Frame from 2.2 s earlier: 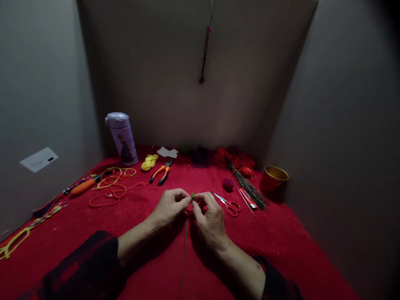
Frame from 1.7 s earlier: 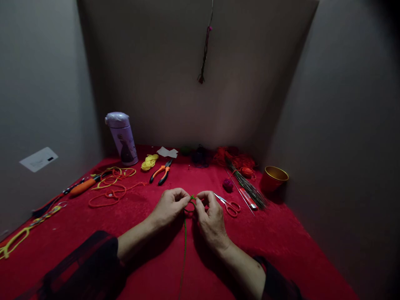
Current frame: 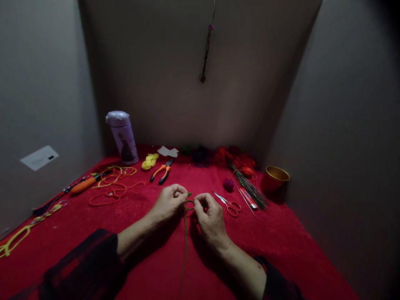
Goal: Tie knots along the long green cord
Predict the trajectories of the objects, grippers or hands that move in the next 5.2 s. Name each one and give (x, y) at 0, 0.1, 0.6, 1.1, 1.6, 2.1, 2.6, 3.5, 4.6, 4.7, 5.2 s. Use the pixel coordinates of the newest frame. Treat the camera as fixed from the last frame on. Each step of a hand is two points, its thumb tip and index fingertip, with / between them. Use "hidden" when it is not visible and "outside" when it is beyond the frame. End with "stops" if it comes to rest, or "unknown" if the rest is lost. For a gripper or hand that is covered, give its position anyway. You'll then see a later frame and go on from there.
long green cord: (186, 225) (186, 227) (186, 229) (186, 227) (186, 229) (186, 228) (186, 227) (186, 229) (184, 231) (185, 230) (167, 203)
left hand: (192, 194)/(186, 196) (193, 196)/(188, 198) (193, 199)/(190, 199) (193, 198)/(190, 198) (193, 200)/(191, 204) (195, 200)/(193, 202) (194, 197)/(189, 200) (194, 198)/(190, 202) (187, 201)/(186, 207) (187, 200)/(186, 207) (186, 168)/(183, 173)

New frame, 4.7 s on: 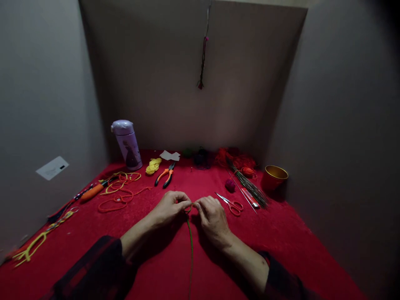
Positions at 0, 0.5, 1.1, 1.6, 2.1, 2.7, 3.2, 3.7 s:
long green cord: (191, 231) (173, 206) (182, 196) (183, 192) (181, 199) (194, 212) (197, 207) (198, 216)
left hand: (192, 202)/(190, 208) (189, 171)/(186, 176) (188, 167)/(189, 168) (192, 164)/(194, 165) (187, 172)/(188, 175) (194, 243)/(192, 249) (219, 248)/(211, 246) (174, 176)/(170, 172)
right hand: (196, 203)/(195, 209) (205, 178)/(202, 186) (199, 179)/(196, 181) (202, 163)/(201, 168) (200, 181)/(198, 185) (199, 182)/(196, 185) (197, 184)/(194, 188) (201, 182)/(199, 184)

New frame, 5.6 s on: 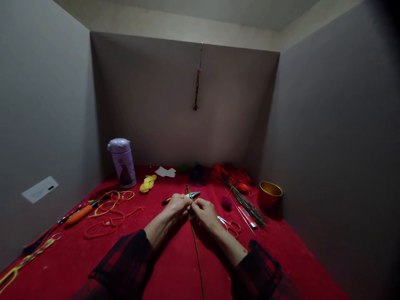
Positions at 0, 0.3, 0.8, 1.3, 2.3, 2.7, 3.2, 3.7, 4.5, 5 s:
long green cord: (194, 237) (194, 238) (194, 237) (194, 238) (195, 249) stops
left hand: (194, 199)/(190, 207) (192, 205)/(189, 208) (193, 203)/(189, 208) (193, 205)/(188, 211) (196, 210)/(192, 214) (195, 207)/(189, 213) (195, 206)/(190, 213) (197, 208)/(189, 216) (194, 210)/(191, 213) (196, 209)/(195, 212)
right hand: (192, 204)/(191, 210) (193, 205)/(191, 210) (197, 199)/(194, 206) (196, 198)/(194, 207) (196, 213)/(195, 218) (194, 212)/(194, 217) (197, 213)/(197, 218) (196, 217)/(194, 218) (200, 209)/(198, 218) (196, 213)/(195, 220)

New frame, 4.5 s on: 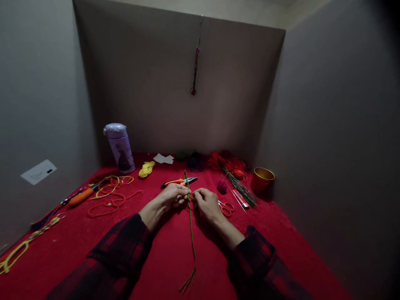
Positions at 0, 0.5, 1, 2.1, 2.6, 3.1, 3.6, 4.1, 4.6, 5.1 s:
long green cord: (191, 227) (190, 226) (189, 225) (187, 221) stops
left hand: (191, 191)/(187, 195) (192, 191)/(191, 194) (191, 200)/(192, 199) (187, 199)/(191, 198) (185, 200)/(190, 200) unknown
right hand: (196, 191)/(194, 199) (192, 195)/(191, 201) (194, 196)/(192, 200) (195, 199)/(194, 202) (196, 200)/(194, 203) (194, 201)/(193, 204) (193, 201)/(193, 206) (192, 203)/(191, 207) (194, 202)/(192, 205) (194, 203)/(193, 203)

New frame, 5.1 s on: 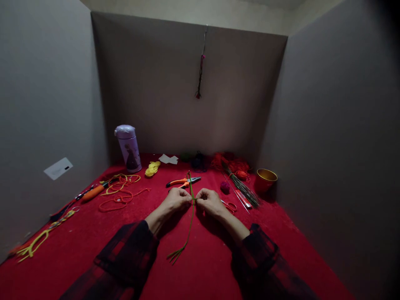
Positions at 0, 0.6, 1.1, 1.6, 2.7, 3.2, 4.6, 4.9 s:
long green cord: (192, 217) (192, 216) (191, 215) (190, 214) (191, 209) (189, 205) (189, 196) (193, 198)
left hand: (193, 198)/(190, 200) (192, 200)/(189, 200) (191, 200)/(187, 202) (192, 199)/(186, 202) (186, 199)/(186, 199) (182, 194)/(184, 195) (198, 212)/(201, 211) (202, 216)/(205, 215)
right hand: (198, 202)/(197, 201) (197, 202)/(197, 206) (194, 207)/(193, 211) (192, 206)/(192, 210) (189, 174)/(190, 175) (188, 169)/(189, 170) (192, 170)/(191, 171) (188, 173)/(191, 174)

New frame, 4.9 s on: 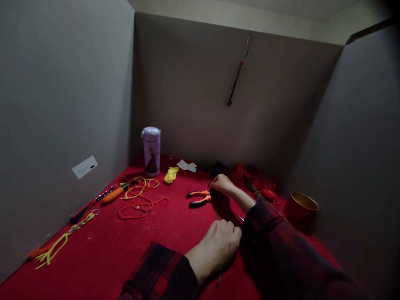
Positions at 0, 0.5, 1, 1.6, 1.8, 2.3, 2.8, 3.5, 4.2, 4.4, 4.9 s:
left hand: (231, 240)/(234, 239) (230, 236)/(233, 235) (228, 234)/(230, 235) (227, 226)/(232, 226) (227, 226)/(231, 226) (228, 226)/(232, 226) (228, 227)/(231, 228) (229, 232)/(233, 231) (228, 232)/(232, 230) (228, 229)/(231, 229) (227, 226)/(231, 226)
right hand: (210, 183)/(212, 184) (211, 182)/(213, 185) (214, 182)/(214, 180) (213, 183)/(209, 181) (214, 182)/(210, 181) (213, 181)/(207, 180) (213, 186)/(211, 185) (211, 185)/(213, 184) (214, 183)/(213, 183) (215, 182)/(213, 183) (218, 181)/(215, 180)

